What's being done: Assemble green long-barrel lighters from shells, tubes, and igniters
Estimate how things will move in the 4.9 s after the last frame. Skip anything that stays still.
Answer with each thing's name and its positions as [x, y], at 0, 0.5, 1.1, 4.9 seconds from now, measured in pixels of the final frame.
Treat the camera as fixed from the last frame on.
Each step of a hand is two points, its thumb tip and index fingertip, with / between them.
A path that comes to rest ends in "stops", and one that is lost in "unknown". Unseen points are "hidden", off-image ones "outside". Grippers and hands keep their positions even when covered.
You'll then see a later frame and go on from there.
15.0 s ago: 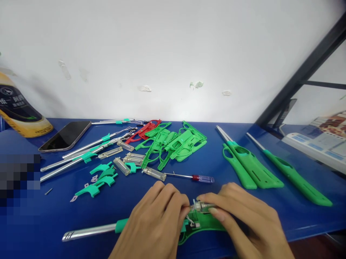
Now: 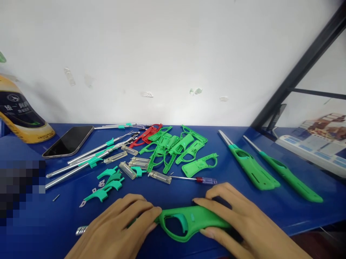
left hand: [139, 227]/[161, 216] [146, 226]/[165, 215] [165, 224]/[173, 203] unknown
right hand: [200, 225]/[192, 203] [203, 225]/[193, 203] [206, 224]/[197, 208] [186, 172]/[178, 177]

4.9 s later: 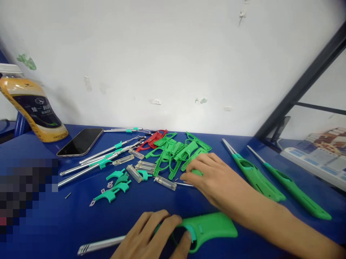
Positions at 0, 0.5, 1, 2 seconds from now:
small metal screw: [177, 179] hidden hidden [210, 205]
right hand: [191, 179]/[184, 183] [180, 176]/[178, 179] [181, 171]/[182, 178] [215, 208]/[213, 207]

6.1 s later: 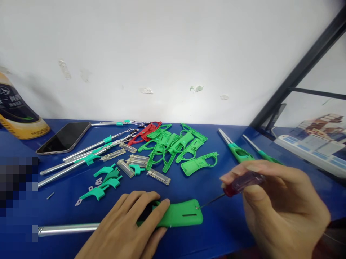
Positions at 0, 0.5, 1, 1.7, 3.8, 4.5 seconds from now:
screwdriver with purple and red handle: [228, 192] [226, 192] [225, 191] [229, 193] [218, 198] [215, 196]
right hand: [240, 177]/[247, 173] [239, 178]/[246, 175] [239, 180]/[247, 176] [242, 179]/[257, 175] [216, 188]/[221, 182] [210, 192]/[217, 174]

